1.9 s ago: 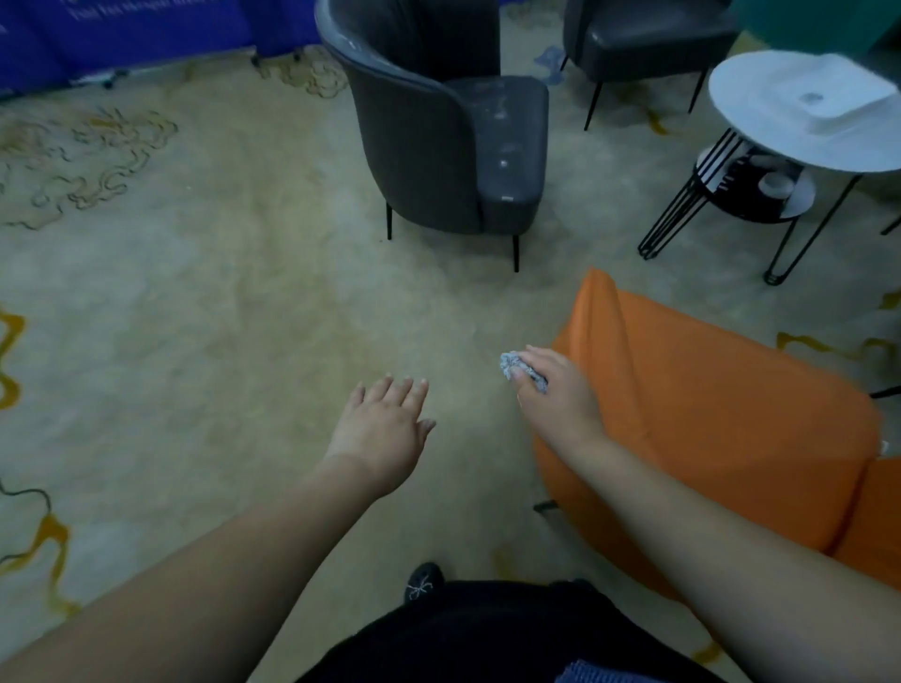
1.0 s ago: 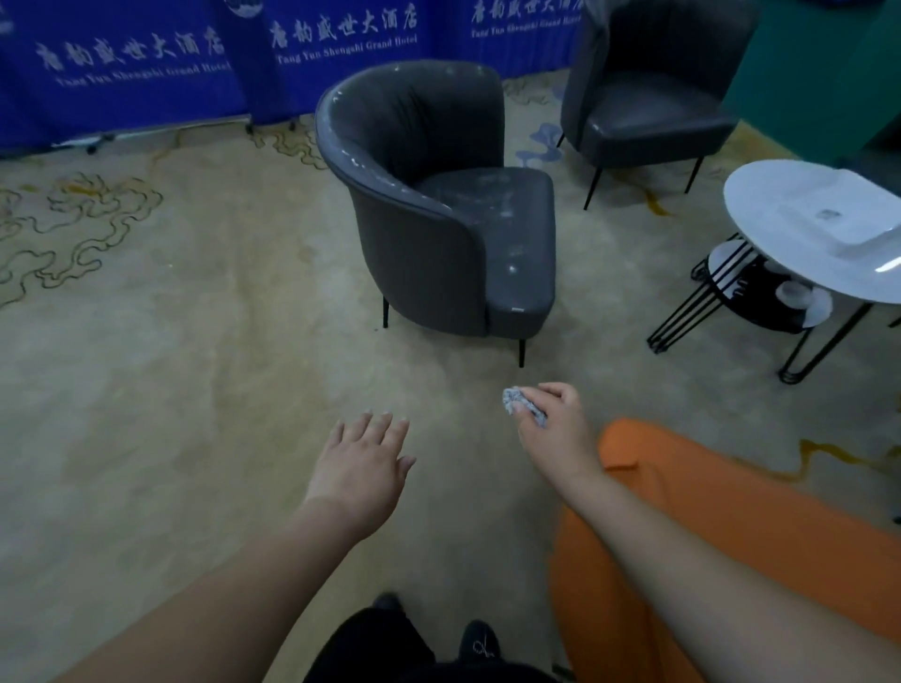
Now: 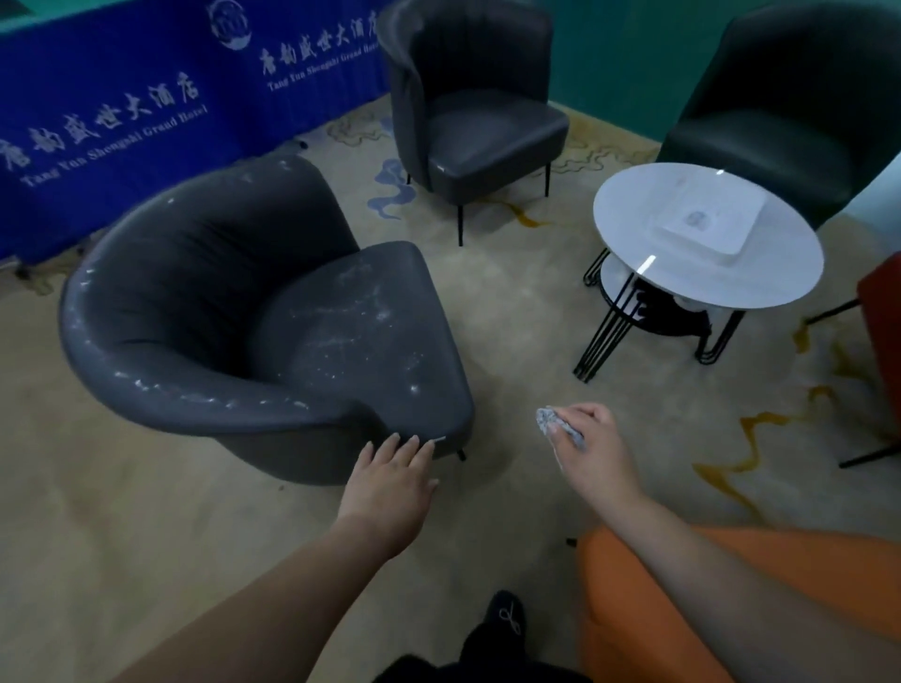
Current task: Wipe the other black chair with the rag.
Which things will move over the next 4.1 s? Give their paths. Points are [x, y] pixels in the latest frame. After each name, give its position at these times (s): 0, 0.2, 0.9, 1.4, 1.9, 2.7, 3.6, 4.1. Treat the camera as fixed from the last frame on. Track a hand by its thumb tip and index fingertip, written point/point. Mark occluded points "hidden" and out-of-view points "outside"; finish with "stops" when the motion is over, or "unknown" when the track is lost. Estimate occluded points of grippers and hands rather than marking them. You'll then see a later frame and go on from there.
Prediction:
gray rag: [558, 423] [548, 375] [532, 239] [514, 167] [420, 161] [329, 190] [371, 342] [390, 391]
left hand: [434, 470]/[429, 430] [441, 418]/[436, 384] [437, 269]/[433, 251] [445, 220]/[429, 214] [377, 238]/[354, 240] [356, 266]/[334, 285] [430, 389]/[419, 411] [430, 398]/[418, 418]
right hand: [554, 425]/[553, 414] [544, 376]/[544, 368] [526, 238]/[528, 234] [512, 167]/[508, 167] [418, 163]/[412, 165] [331, 190]/[322, 196] [379, 340]/[371, 348] [392, 390]/[381, 399]

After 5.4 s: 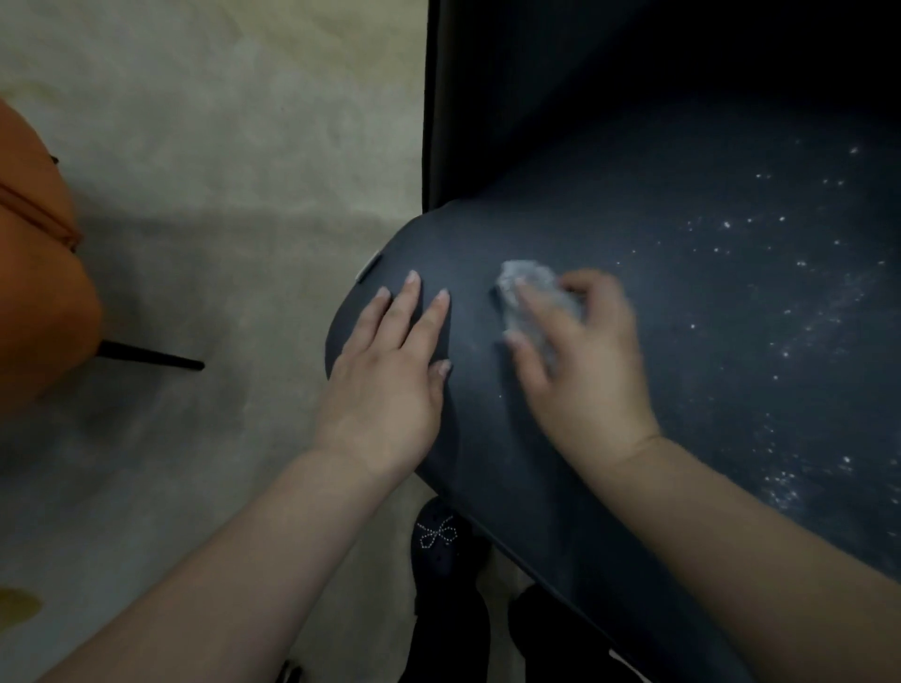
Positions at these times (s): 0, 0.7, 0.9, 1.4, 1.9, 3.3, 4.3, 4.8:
gray rag: [532, 296] [579, 327] [524, 392] [600, 369] [702, 285] [822, 157] [892, 183] [879, 151]
left hand: [442, 354]/[436, 282] [456, 365]/[445, 290] [472, 368]/[458, 296] [508, 345]/[494, 278] [556, 307]/[552, 242] [691, 227]/[681, 162] [790, 220]/[788, 158] [775, 228]/[787, 163]
right hand: [515, 334]/[523, 286] [574, 359]/[572, 312] [515, 437]/[523, 378] [594, 407]/[608, 356] [707, 311]/[719, 263] [838, 205]/[823, 139] [898, 228]/outside [890, 189]/[898, 128]

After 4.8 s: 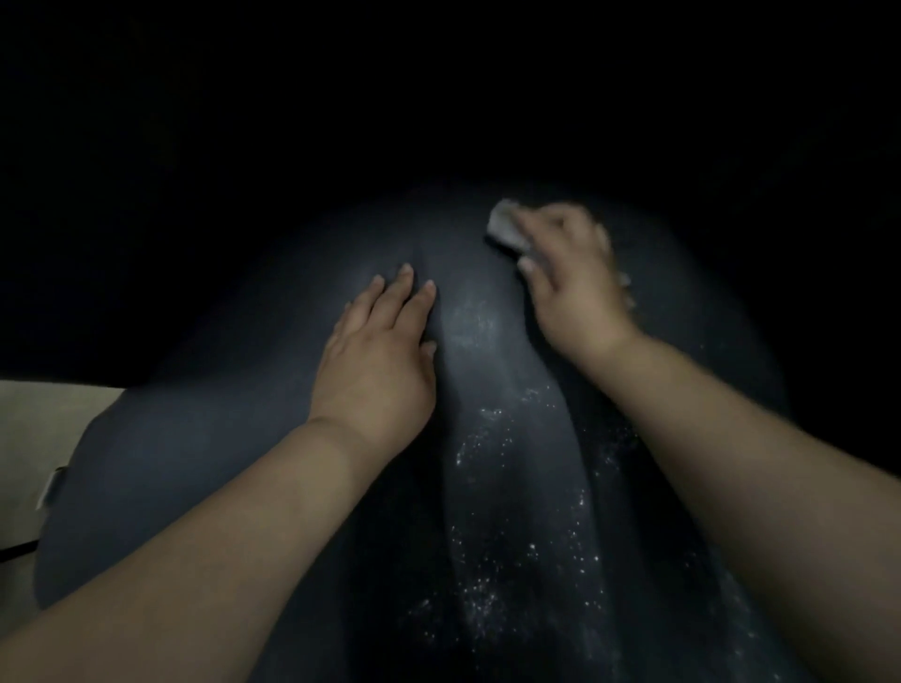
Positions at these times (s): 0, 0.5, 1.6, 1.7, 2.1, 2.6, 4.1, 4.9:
gray rag: [508, 230] [582, 315] [670, 418] [764, 388] [683, 452] [783, 563] [609, 426] [534, 373]
left hand: [426, 337]/[422, 270] [457, 374]/[458, 306] [511, 390]/[518, 322] [519, 391]/[528, 323] [498, 417]/[507, 352] [560, 528]/[588, 450] [390, 467]/[387, 380] [390, 490]/[382, 403]
right hand: [530, 260]/[514, 206] [599, 358]/[588, 299] [677, 449]/[683, 391] [750, 416]/[772, 364] [694, 494]/[701, 432] [772, 590]/[808, 539] [589, 462]/[624, 408] [537, 410]/[545, 357]

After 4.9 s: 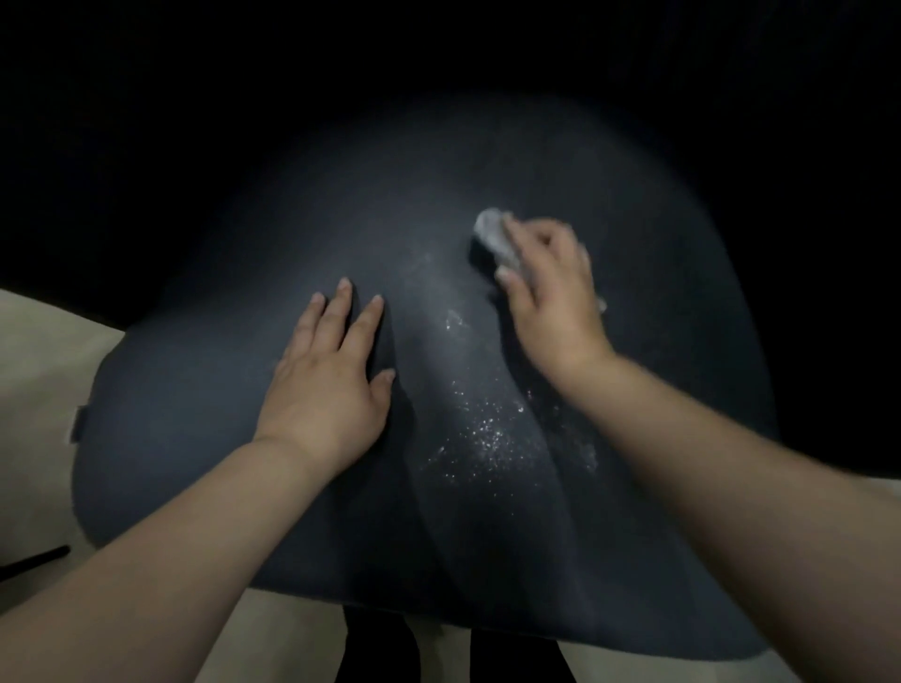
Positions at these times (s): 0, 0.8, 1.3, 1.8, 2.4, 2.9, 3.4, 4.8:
gray rag: [498, 239] [480, 373] [497, 387] [458, 385] [493, 412] [388, 454] [433, 425] [348, 367]
left hand: [391, 363]/[370, 288] [396, 405]/[382, 325] [390, 412]/[382, 331] [375, 414]/[376, 335] [332, 431]/[330, 354] [293, 431]/[299, 363] [293, 441]/[286, 370] [295, 424]/[284, 357]
right hand: [506, 271]/[505, 224] [509, 394]/[494, 358] [493, 420]/[509, 369] [446, 412]/[478, 366] [477, 447]/[508, 396] [387, 468]/[419, 388] [410, 451]/[437, 386] [352, 402]/[338, 348]

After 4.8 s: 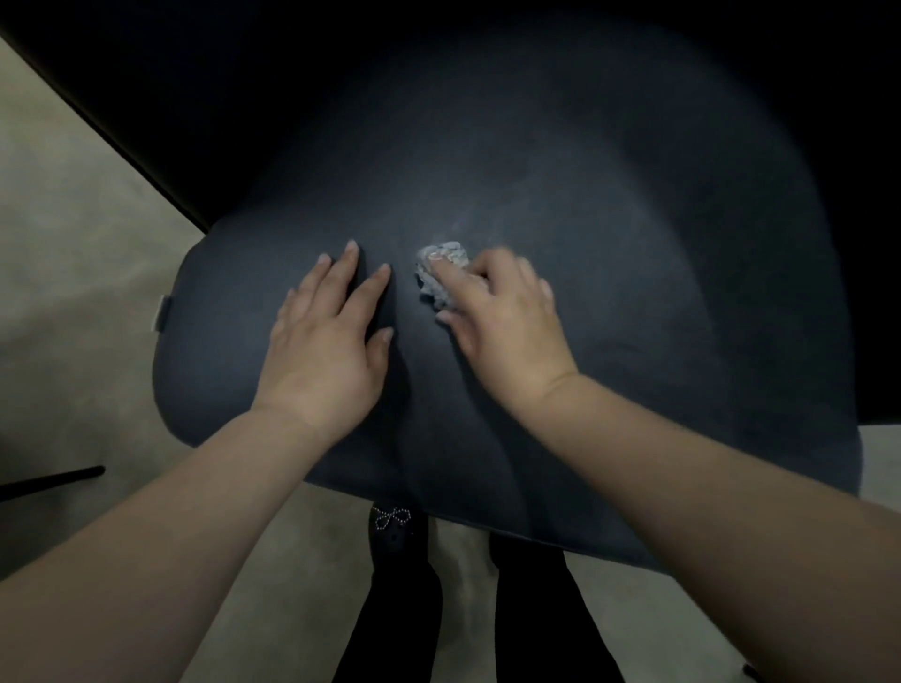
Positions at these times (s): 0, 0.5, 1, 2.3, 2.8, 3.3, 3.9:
gray rag: [443, 273] [459, 284] [573, 270] [542, 268] [743, 210] outside hidden
left hand: [385, 327]/[377, 260] [385, 311]/[368, 246] [456, 295]/[442, 226] [475, 262]/[464, 198] [484, 263]/[470, 168] [541, 205]/outside unknown
right hand: [444, 311]/[435, 253] [486, 314]/[470, 272] [595, 303]/[579, 258] [549, 303]/[539, 257] [741, 242]/[743, 183] outside unknown

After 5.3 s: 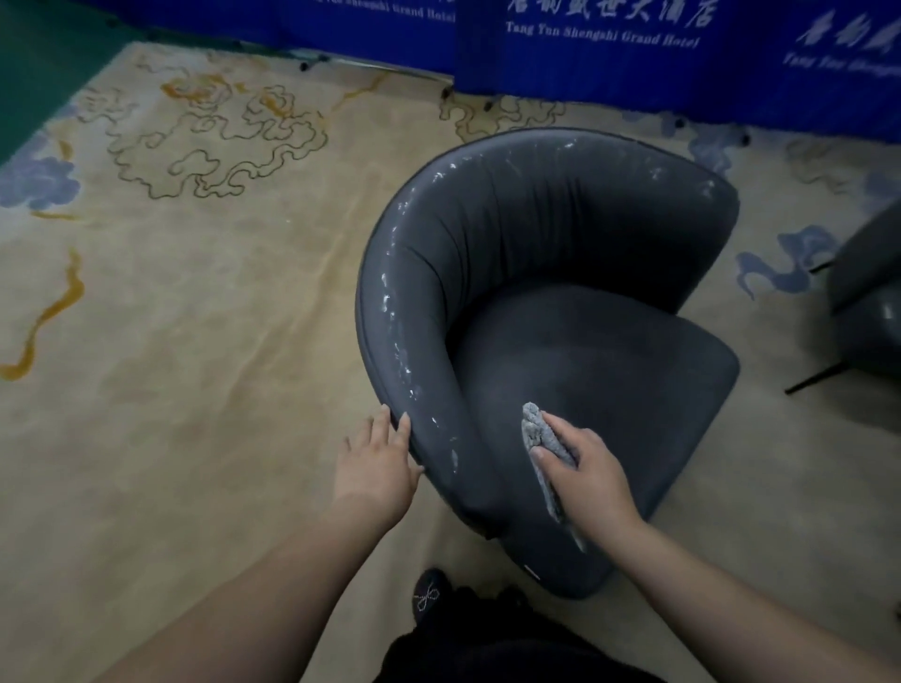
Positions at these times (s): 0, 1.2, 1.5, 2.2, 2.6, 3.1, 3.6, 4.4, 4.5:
gray rag: [545, 451] [464, 433] [437, 408] [415, 402] [411, 382] [393, 374] [390, 355] [377, 283] [378, 302]
left hand: [422, 456]/[403, 406] [394, 392]/[365, 318] [394, 393]/[369, 319] [382, 371]/[371, 294] [380, 371]/[369, 296] [372, 337]/[365, 278] [372, 337]/[363, 266] [368, 333]/[352, 274] [369, 330]/[354, 271]
right hand: [537, 447]/[538, 411] [459, 445]/[471, 418] [435, 424]/[444, 394] [412, 418]/[421, 388] [404, 400]/[409, 369] [395, 392]/[391, 361] [394, 370]/[385, 347] [381, 295]/[368, 276] [384, 315]/[370, 294]

